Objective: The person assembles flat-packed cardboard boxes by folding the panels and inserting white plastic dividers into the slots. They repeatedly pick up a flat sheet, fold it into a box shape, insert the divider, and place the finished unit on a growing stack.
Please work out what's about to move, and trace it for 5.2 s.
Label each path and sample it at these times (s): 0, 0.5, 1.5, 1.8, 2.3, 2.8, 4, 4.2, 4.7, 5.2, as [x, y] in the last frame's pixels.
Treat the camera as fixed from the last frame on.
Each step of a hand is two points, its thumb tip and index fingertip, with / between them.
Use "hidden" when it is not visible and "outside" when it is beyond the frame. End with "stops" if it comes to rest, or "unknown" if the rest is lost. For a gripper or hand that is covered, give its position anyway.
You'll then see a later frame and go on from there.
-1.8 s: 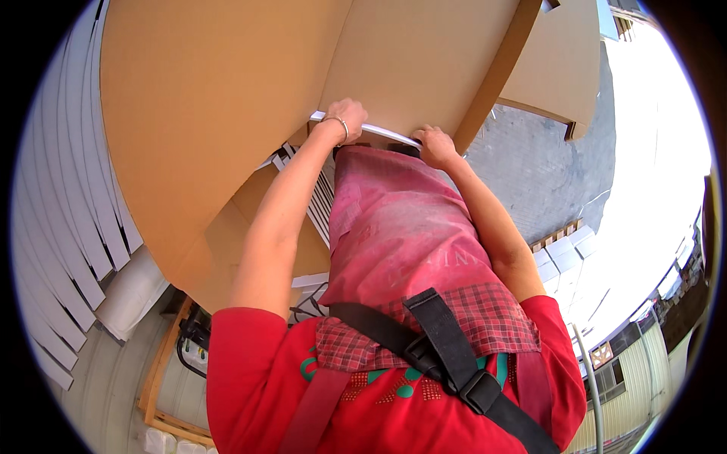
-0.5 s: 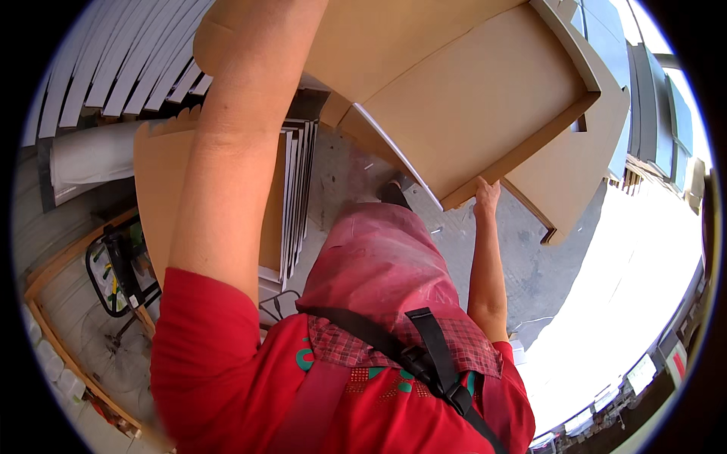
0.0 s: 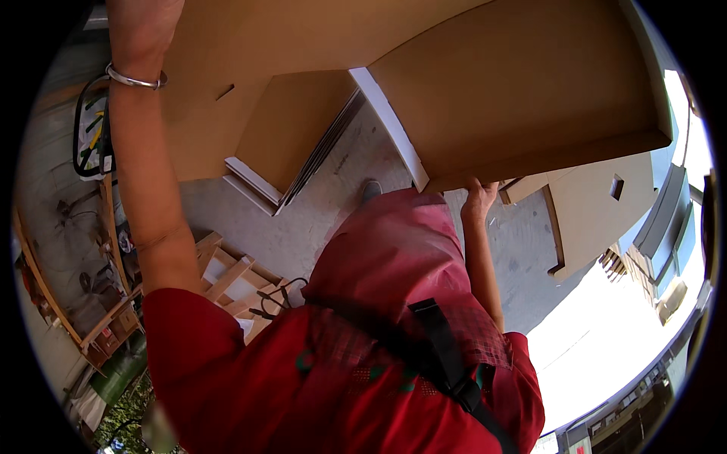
brown cardboard box with diamond cutout: [415, 62] [188, 192] [233, 139] [248, 113] outside stops
brown cardboard box with diamond cutout: [585, 210] [585, 210] [585, 210] [585, 210] [585, 210] [559, 135] [596, 88] [593, 131] [577, 147] [568, 144]
right hand: [472, 175]/[479, 167] [387, 183]/[388, 170] [454, 205]/[455, 197] [469, 211]/[471, 203] [502, 223]/[506, 219] [529, 180]/[528, 185] [658, 194]/[651, 185] [603, 193]/[601, 196] [531, 204]/[546, 185] [530, 181]/[539, 186]

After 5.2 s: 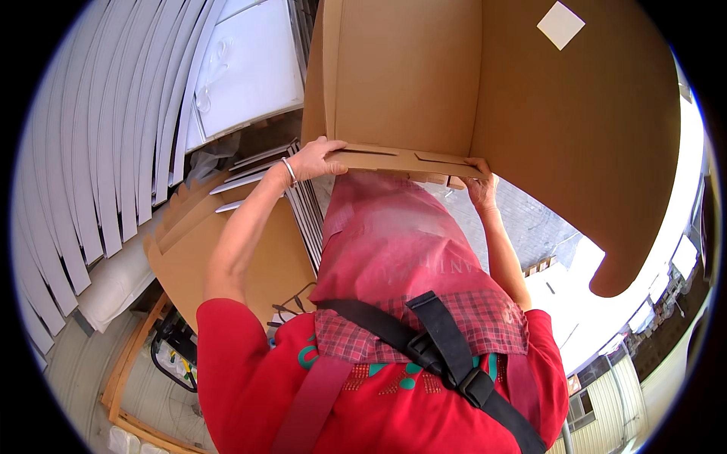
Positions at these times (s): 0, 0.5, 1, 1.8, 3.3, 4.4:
brown cardboard box with diamond cutout: [466, 79] [469, 84] [471, 89] [465, 90] [466, 43] [432, 51]
left hand: [346, 168]/[343, 144] [361, 124]/[346, 138] [394, 149]/[403, 127] [383, 152]/[393, 148] [359, 81]/[359, 85] [283, 89]/[285, 76]
right hand: [456, 171]/[468, 162] [463, 155]/[489, 140] [456, 151]/[475, 140] [439, 160]/[426, 153] [508, 141]/[502, 126] [375, 160]/[359, 145]

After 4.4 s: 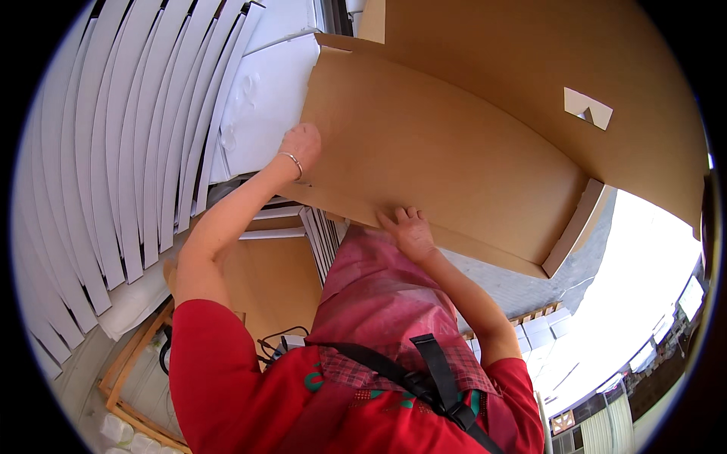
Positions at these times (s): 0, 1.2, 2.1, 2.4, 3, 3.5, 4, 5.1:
brown cardboard box with diamond cutout: [466, 125] [427, 166] [449, 213] [459, 199] [429, 182] [416, 179] [408, 150] [404, 132]
left hand: [310, 144]/[313, 129] [313, 79]/[312, 94] [355, 157]/[349, 131] [378, 164]/[375, 134] [351, 219]/[356, 205] [360, 246]/[360, 209] [379, 211]/[373, 184] [401, 219]/[384, 199]
right hand: [395, 230]/[381, 213] [483, 241]/[473, 230] [490, 332]/[498, 309] [514, 299]/[523, 295] [474, 306]/[468, 298] [481, 296]/[469, 283] [466, 251]/[465, 242] [441, 221]/[434, 207]

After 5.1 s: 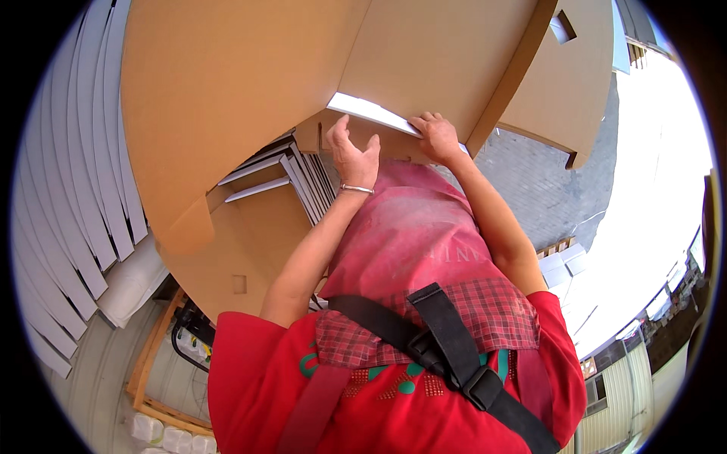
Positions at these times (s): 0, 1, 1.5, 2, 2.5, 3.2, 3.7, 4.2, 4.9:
brown cardboard box with diamond cutout: [363, 51] [394, 40] [388, 39] [299, 137] [256, 268] [260, 242] [233, 252] stops
brown cardboard box with diamond cutout: [557, 85] [557, 85] [557, 85] [557, 85] [557, 85] [557, 85] [557, 85] [441, 54] [433, 44]
left hand: [371, 131]/[348, 114] [393, 62]/[405, 33] unknown
right hand: [422, 135]/[411, 122] [471, 124]/[481, 104] [496, 95]/[492, 92] [417, 188]/[418, 164] [354, 249]/[346, 235] [383, 226]/[379, 212] [471, 161]/[487, 150] [467, 134]/[476, 126] [500, 141]/[511, 115]

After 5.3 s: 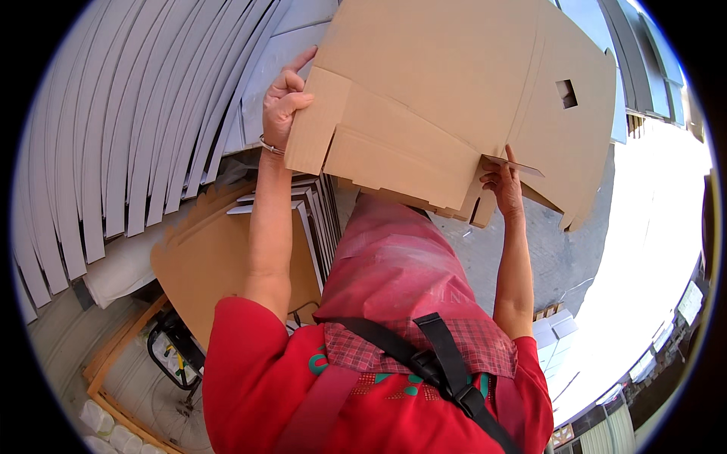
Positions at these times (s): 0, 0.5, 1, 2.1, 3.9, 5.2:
brown cardboard box with diamond cutout: [466, 102] [498, 107] [508, 101] [507, 76] [494, 129] [486, 135]
left hand: [307, 95]/[299, 100] [328, 87]/[336, 77] [326, 106]/[323, 103] [378, 246]/[395, 199] [428, 183]/[435, 169] [394, 189]/[398, 185]
right hand: [507, 163]/[509, 148] [531, 174]/[525, 158] [576, 176]/[573, 171] [504, 221]/[513, 208] [487, 183]/[513, 179] [459, 195]/[451, 192]

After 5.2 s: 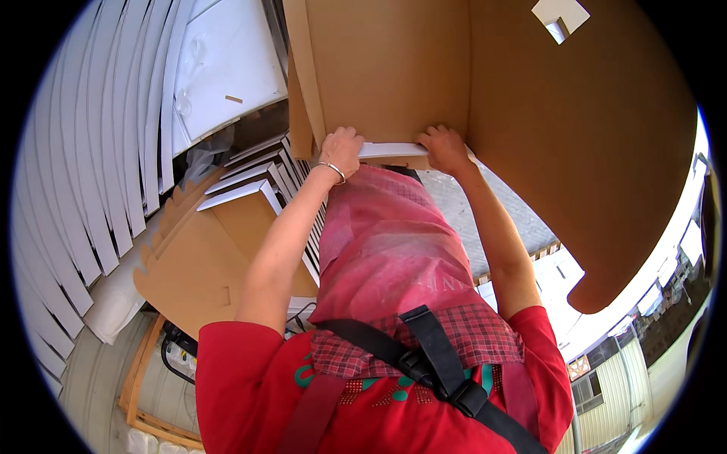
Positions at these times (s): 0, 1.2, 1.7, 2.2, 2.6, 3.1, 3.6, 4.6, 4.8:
brown cardboard box with diamond cutout: [454, 74] [460, 24] outside [472, 28] [444, 43] [412, 12] [403, 18] [376, 92] [334, 93]
left hand: [354, 152]/[359, 146] [300, 33]/[273, 15] [364, 80]/[356, 69] [321, 95]/[321, 71] [240, 120]/[240, 91] [340, 175]/[339, 155] [301, 21]/[282, 17] [206, 35]/[218, 30] [190, 107]/[198, 100]
right hand: [432, 147]/[422, 144] [440, 156]/[435, 151] [487, 162]/[482, 137] [434, 180]/[425, 165] [446, 195]/[437, 181] [543, 129]/[529, 103] [427, 156]/[423, 135] [480, 270]/[493, 240] [467, 272]/[482, 241]

